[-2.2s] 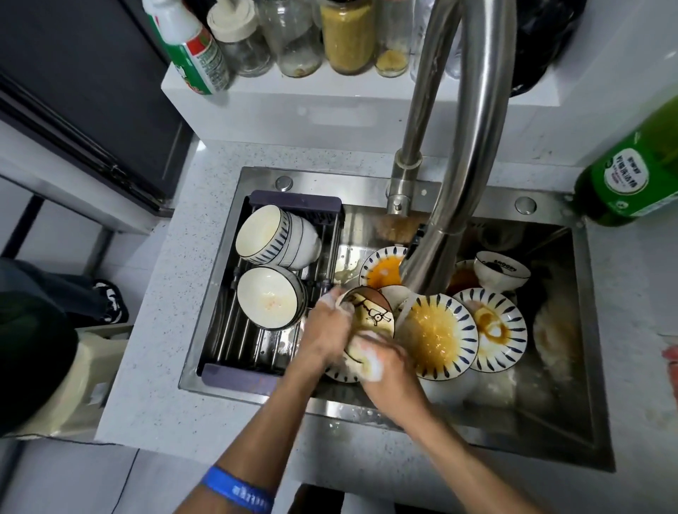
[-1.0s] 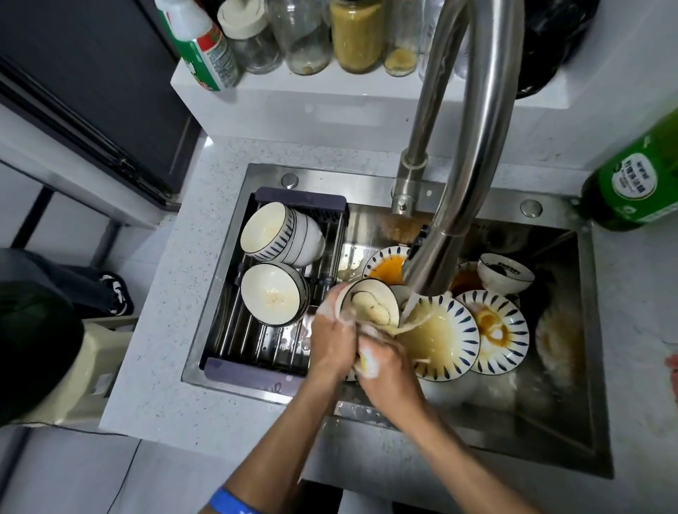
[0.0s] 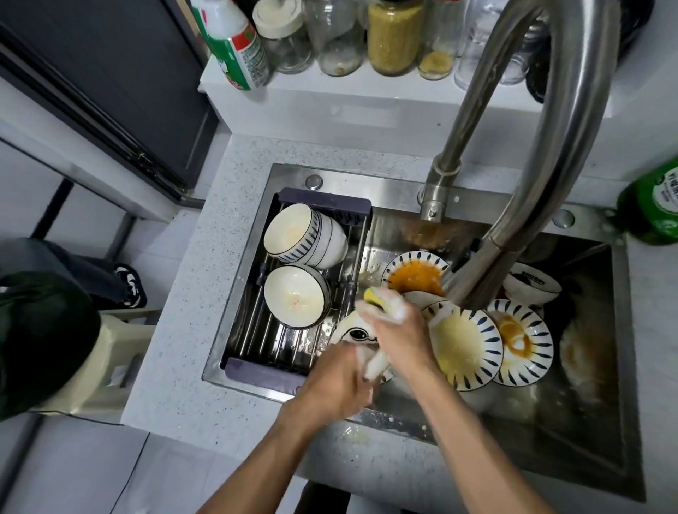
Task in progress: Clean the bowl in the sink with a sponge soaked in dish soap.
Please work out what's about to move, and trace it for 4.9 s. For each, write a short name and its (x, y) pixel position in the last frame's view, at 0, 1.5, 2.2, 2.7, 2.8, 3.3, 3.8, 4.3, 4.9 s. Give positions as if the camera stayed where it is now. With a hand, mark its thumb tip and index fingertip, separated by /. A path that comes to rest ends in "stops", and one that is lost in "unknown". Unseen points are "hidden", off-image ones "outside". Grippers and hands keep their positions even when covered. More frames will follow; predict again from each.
yellow sponge: (380, 302) (523, 314) (433, 392) (425, 378) (403, 370) (385, 370) (387, 346) (381, 358) (381, 326)
white bowl with cartoon dog: (358, 341) (290, 302) stops
white Snoopy bowl with brown patch: (532, 284) (534, 284) (414, 337) (402, 326) (403, 327) (388, 325) (390, 330) (386, 330) (387, 322)
left hand: (372, 377)/(374, 382) (413, 351)/(419, 348) (403, 362)/(401, 338) (374, 350)/(384, 304) (374, 349)/(388, 308) (369, 317)/(372, 303) (374, 324)/(392, 303) (366, 323)/(384, 311) (368, 312)/(376, 296)
right hand: (367, 314)/(367, 290) (551, 295)/(549, 300) (435, 344)/(441, 366) (407, 382)/(414, 371) (393, 372)/(391, 359) (385, 374)/(368, 354) (383, 382)/(363, 354) (378, 364)/(375, 349) (371, 367)/(366, 331)

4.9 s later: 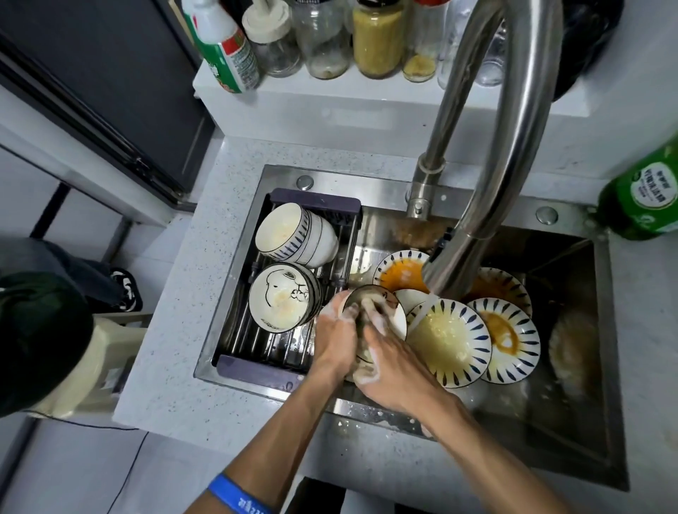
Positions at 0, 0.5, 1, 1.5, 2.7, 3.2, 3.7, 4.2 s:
yellow sponge: (369, 320) (368, 335) (361, 343) (386, 340) (496, 378) (486, 340) (457, 365) (471, 379)
white Snoopy bowl with brown patch: (374, 316) (373, 323) (369, 312) (345, 321) (278, 297) stops
white plate with blue-striped rim: (448, 343) (448, 343) (448, 343) (448, 343) (449, 340) (467, 334) (473, 359) (500, 366)
left hand: (355, 306)/(364, 291) (361, 312)/(375, 290) (350, 301)/(364, 295) (325, 297)/(340, 299) (428, 359)/(423, 361) (453, 363)/(458, 357) (416, 339)/(439, 358) (444, 336)/(457, 344)
right hand: (358, 361)/(354, 326) (375, 374)/(346, 343) (361, 368)/(346, 335) (369, 299)/(376, 304) (507, 383)/(507, 371) (487, 362)/(479, 324) (451, 366)/(442, 341) (484, 375)/(474, 333)

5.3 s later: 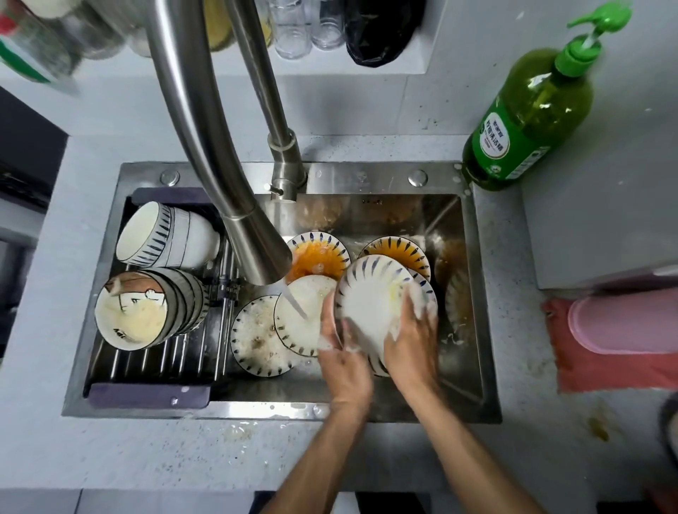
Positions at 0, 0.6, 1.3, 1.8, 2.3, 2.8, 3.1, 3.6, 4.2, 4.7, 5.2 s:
yellow sponge: (400, 300) (414, 342) (438, 321) (391, 279) (373, 294) (396, 282) (440, 336) (425, 317) (498, 304) (413, 317) (383, 361)
white plate with blue-striped rim: (379, 309) (360, 310) (373, 326) (371, 322) (361, 323) (360, 323) (376, 323) (380, 318) (495, 280) (493, 274) (493, 274)
white plate with blue-striped rim: (311, 315) (311, 315) (311, 315) (311, 315) (311, 315) (311, 315) (311, 315) (311, 315) (311, 315) (313, 314) (318, 294)
left hand: (341, 314)/(329, 288) (330, 313)/(309, 293) (357, 368)/(378, 328) (385, 344)/(372, 318) (373, 335)/(361, 311) (374, 355)/(361, 338) (351, 363)/(383, 334) (346, 316)/(354, 313) (452, 276)/(446, 265) (325, 335)/(328, 329) (292, 338)/(299, 328)
right hand: (390, 333)/(408, 288) (390, 325)/(397, 318) (402, 303)/(401, 303) (355, 290)/(362, 269) (362, 310)/(355, 277) (377, 281)/(382, 257) (416, 326)/(419, 309) (407, 364)/(407, 306) (486, 313)/(495, 277) (399, 342)/(399, 295) (375, 372)/(369, 336)

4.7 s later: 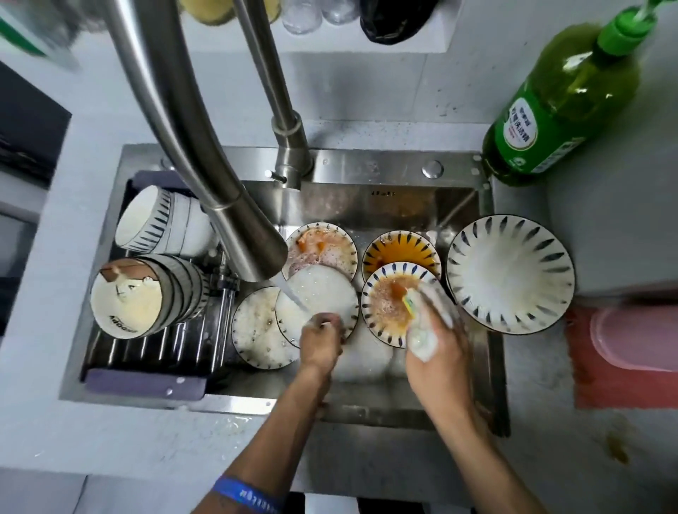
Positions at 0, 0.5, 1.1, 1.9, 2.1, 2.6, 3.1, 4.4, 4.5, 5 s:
yellow sponge: (421, 318) (386, 361) (340, 354) (375, 349) (388, 311) (361, 311) (395, 325) (455, 316) (462, 301) (440, 337)
white plate with blue-striped rim: (317, 307) (324, 287) (368, 334) (377, 331) (380, 335) (398, 329) (391, 334) (376, 302) (376, 286) (387, 303)
left hand: (327, 330)/(331, 324) (294, 331)/(301, 321) (320, 338)/(333, 335) (327, 305)/(334, 296) (336, 308)/(340, 303) (336, 309)/(347, 302) (331, 304)/(341, 296) (329, 286)/(325, 275) (316, 277)/(322, 263) (367, 346)/(385, 319)
right hand: (405, 343)/(407, 294) (378, 372)/(373, 334) (334, 353)/(333, 337) (364, 375)/(353, 310) (392, 349)/(377, 283) (358, 350)/(362, 291) (383, 343)/(390, 285) (403, 304)/(414, 300) (417, 294)/(430, 293) (451, 270)/(429, 272)

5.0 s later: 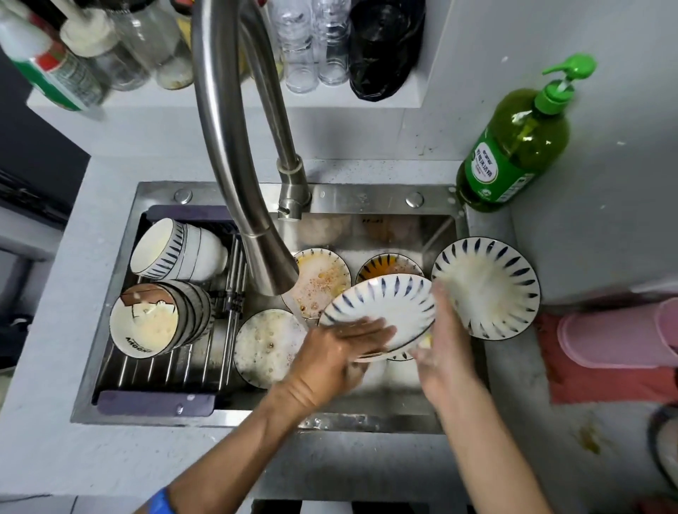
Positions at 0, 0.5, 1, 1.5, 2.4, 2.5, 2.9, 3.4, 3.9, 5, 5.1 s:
yellow sponge: (426, 341) (375, 310) (387, 291) (403, 325) (392, 319) (397, 285) (420, 335) (409, 330) (353, 339) (405, 334) (398, 349)
white plate with blue-striped rim: (379, 317) (356, 331) (362, 336) (351, 324) (331, 322) (346, 321) (362, 335) (361, 345) (371, 328) (476, 284) (476, 284)
left hand: (364, 353)/(378, 328) (367, 353)/(363, 335) (365, 354)/(359, 335) (357, 339)/(353, 321) (365, 347)/(343, 323) (365, 352)/(349, 326) (350, 377)/(373, 345) (334, 344)/(338, 348) (329, 327)/(341, 321) (368, 322)/(371, 327) (375, 326)/(377, 328)
right hand: (432, 284)/(414, 286) (369, 291)/(371, 273) (370, 290)/(369, 274) (393, 318)/(388, 297) (376, 301)/(385, 286) (377, 284)/(376, 274) (402, 341)/(401, 317) (381, 370)/(380, 326) (362, 360)/(339, 309) (396, 348)/(401, 307) (395, 363)/(393, 325)

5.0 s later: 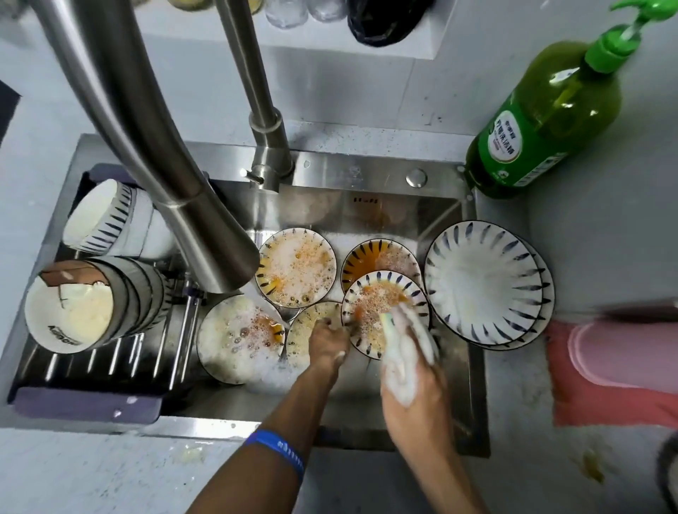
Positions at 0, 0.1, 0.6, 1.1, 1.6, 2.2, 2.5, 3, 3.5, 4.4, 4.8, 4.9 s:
yellow sponge: (396, 341) (385, 357) (360, 349) (344, 347) (322, 331) (321, 320) (317, 335) (350, 319) (386, 345) (380, 291) (364, 281) (356, 276)
sauce-stained plate with blue-striped rim: (385, 314) (382, 312) (345, 320) (309, 372) (307, 380) (339, 360) (334, 346) (317, 352) (288, 358) (325, 298) (325, 367) (328, 363)
left hand: (352, 317)/(355, 322) (360, 320)/(362, 323) (324, 329)/(317, 318) (279, 328)/(297, 338) (269, 326)/(289, 331) (286, 313)/(308, 320) (286, 305)/(302, 314) (272, 302)/(287, 312) (269, 338)/(250, 315) (347, 342)/(343, 325) (351, 372)/(346, 332) (351, 378)/(347, 339)
right hand: (383, 357)/(393, 307) (380, 373)/(381, 327) (342, 354)/(333, 325) (341, 362)/(329, 310) (317, 365)/(304, 326) (331, 356)/(310, 314) (328, 367)/(306, 312) (338, 358)/(323, 296) (365, 353)/(370, 335) (348, 278)/(359, 247) (349, 266)/(349, 252) (338, 269)/(336, 259)

